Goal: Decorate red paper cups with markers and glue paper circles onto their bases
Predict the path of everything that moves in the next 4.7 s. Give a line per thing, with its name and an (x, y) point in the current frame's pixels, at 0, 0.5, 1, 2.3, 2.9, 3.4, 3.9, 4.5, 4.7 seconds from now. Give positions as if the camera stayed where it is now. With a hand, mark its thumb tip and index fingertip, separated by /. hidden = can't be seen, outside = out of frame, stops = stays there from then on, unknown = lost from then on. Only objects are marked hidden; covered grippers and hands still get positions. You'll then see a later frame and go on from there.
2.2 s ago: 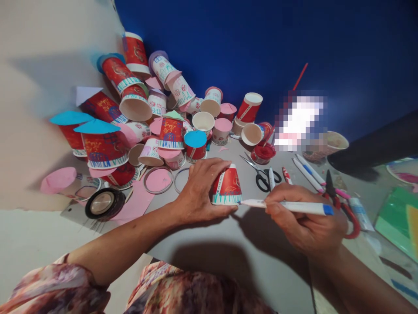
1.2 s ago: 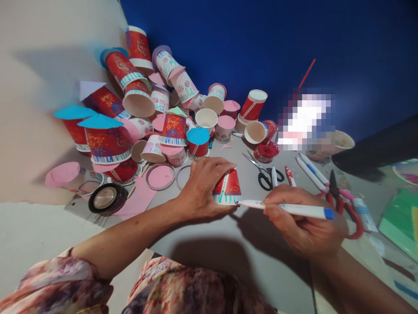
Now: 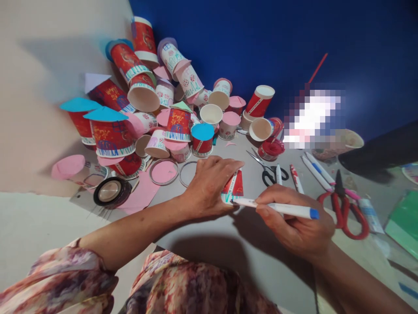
red paper cup: (234, 186) (233, 183) (230, 186) (239, 167) (239, 167) (239, 170) (237, 170) (234, 173) (234, 173)
white marker with blue end: (276, 208) (291, 188) (257, 172) (328, 183) (317, 189) (313, 192) (299, 194) (291, 196) (296, 196)
left hand: (237, 201)/(244, 166) (237, 202)/(244, 159) (235, 201)/(236, 153) (227, 188)/(232, 148) (226, 188)/(233, 148) (229, 188)/(235, 151) (230, 189)/(235, 152) (231, 193)/(236, 154) (233, 194)/(236, 154)
right hand: (259, 202)/(255, 209) (272, 186)/(267, 177) (239, 207)/(246, 169) (311, 181)/(302, 179) (293, 186)/(288, 188) (287, 189)/(283, 190) (279, 193)/(274, 193) stops

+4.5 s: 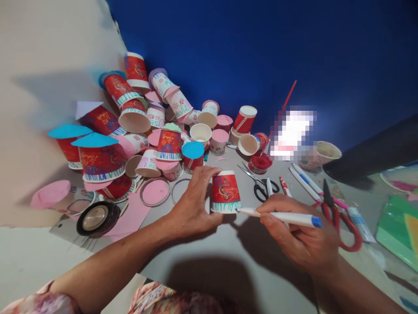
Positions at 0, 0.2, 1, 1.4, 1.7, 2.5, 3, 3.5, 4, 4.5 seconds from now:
white marker with blue end: (280, 216) (284, 216) (282, 218) (277, 222) (272, 222) (265, 223) (265, 224) (262, 222) (268, 224) (276, 216)
left hand: (224, 212)/(226, 173) (226, 213)/(226, 174) (227, 214)/(225, 174) (225, 214)/(226, 176) (226, 215)/(225, 176) (228, 216)/(225, 176) stops
right hand: (264, 213)/(259, 215) (266, 212)/(261, 213) (263, 212)/(259, 215) (258, 218)/(253, 221) (255, 217)/(251, 221) (252, 220)/(248, 224) (250, 220)/(245, 223) (251, 220)/(245, 224) (252, 220)/(246, 223) (259, 213)/(253, 213)

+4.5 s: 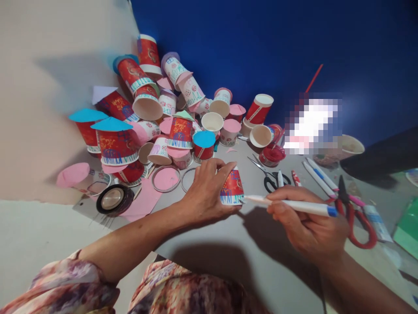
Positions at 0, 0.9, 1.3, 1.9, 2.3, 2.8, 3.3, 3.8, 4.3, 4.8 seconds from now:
red paper cup: (233, 187) (242, 192) (243, 186) (234, 165) (238, 168) (238, 170) (241, 180) (237, 197) stops
white marker with blue end: (290, 205) (261, 173) (261, 167) (281, 167) (264, 164) (273, 172) (261, 174) (266, 185) (268, 184) (270, 183)
left hand: (238, 205)/(236, 164) (243, 216)/(246, 162) (230, 204)/(247, 161) (225, 183)/(225, 144) (230, 185)/(228, 147) (225, 183)/(229, 149) (221, 185)/(244, 168) (238, 223)/(240, 181) (236, 225)/(235, 169) (242, 215)/(241, 163)
right hand: (271, 201)/(266, 201) (248, 219)/(255, 167) (244, 210)/(255, 165) (267, 189)/(276, 158) (257, 187)/(256, 167) (261, 183)/(261, 165) (257, 185)/(251, 169) (262, 183)/(256, 174) stops

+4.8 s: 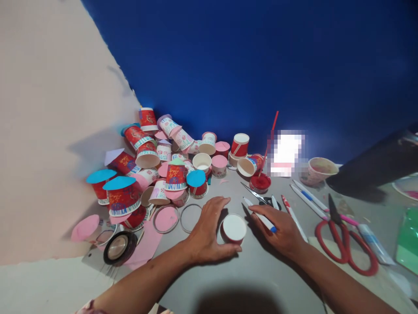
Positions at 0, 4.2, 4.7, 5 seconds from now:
white marker with blue end: (260, 215) (277, 210) stops
left hand: (240, 252)/(230, 201) (220, 230)/(221, 203) (219, 229)/(221, 203) (220, 237)/(223, 208)

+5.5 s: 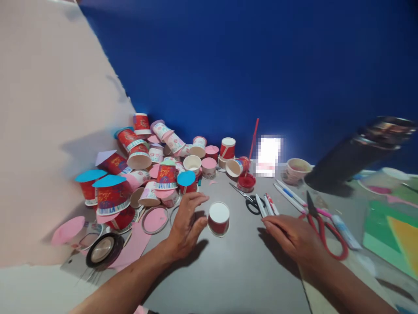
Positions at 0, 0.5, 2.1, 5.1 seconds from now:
left hand: (203, 216)/(208, 200) (224, 233)/(217, 193) unknown
right hand: (268, 222)/(262, 224) (266, 223)/(262, 226) (256, 226)/(255, 229) (257, 227)/(254, 233)

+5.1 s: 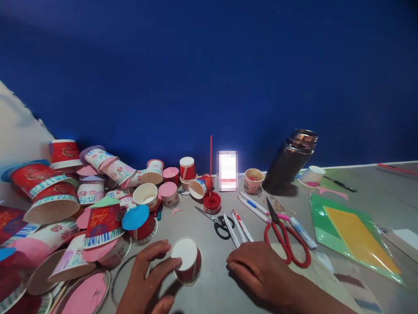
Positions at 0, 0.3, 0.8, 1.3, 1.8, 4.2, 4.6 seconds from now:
pack of green and yellow paper: (351, 235) (351, 235) (351, 235) (351, 235) (351, 235) (380, 232) (366, 272)
left hand: (165, 289)/(179, 263) (164, 289)/(177, 263) outside/(177, 265) (171, 313)/(177, 267) (188, 278)/(176, 235) outside/(220, 303) (325, 307)/(308, 298)

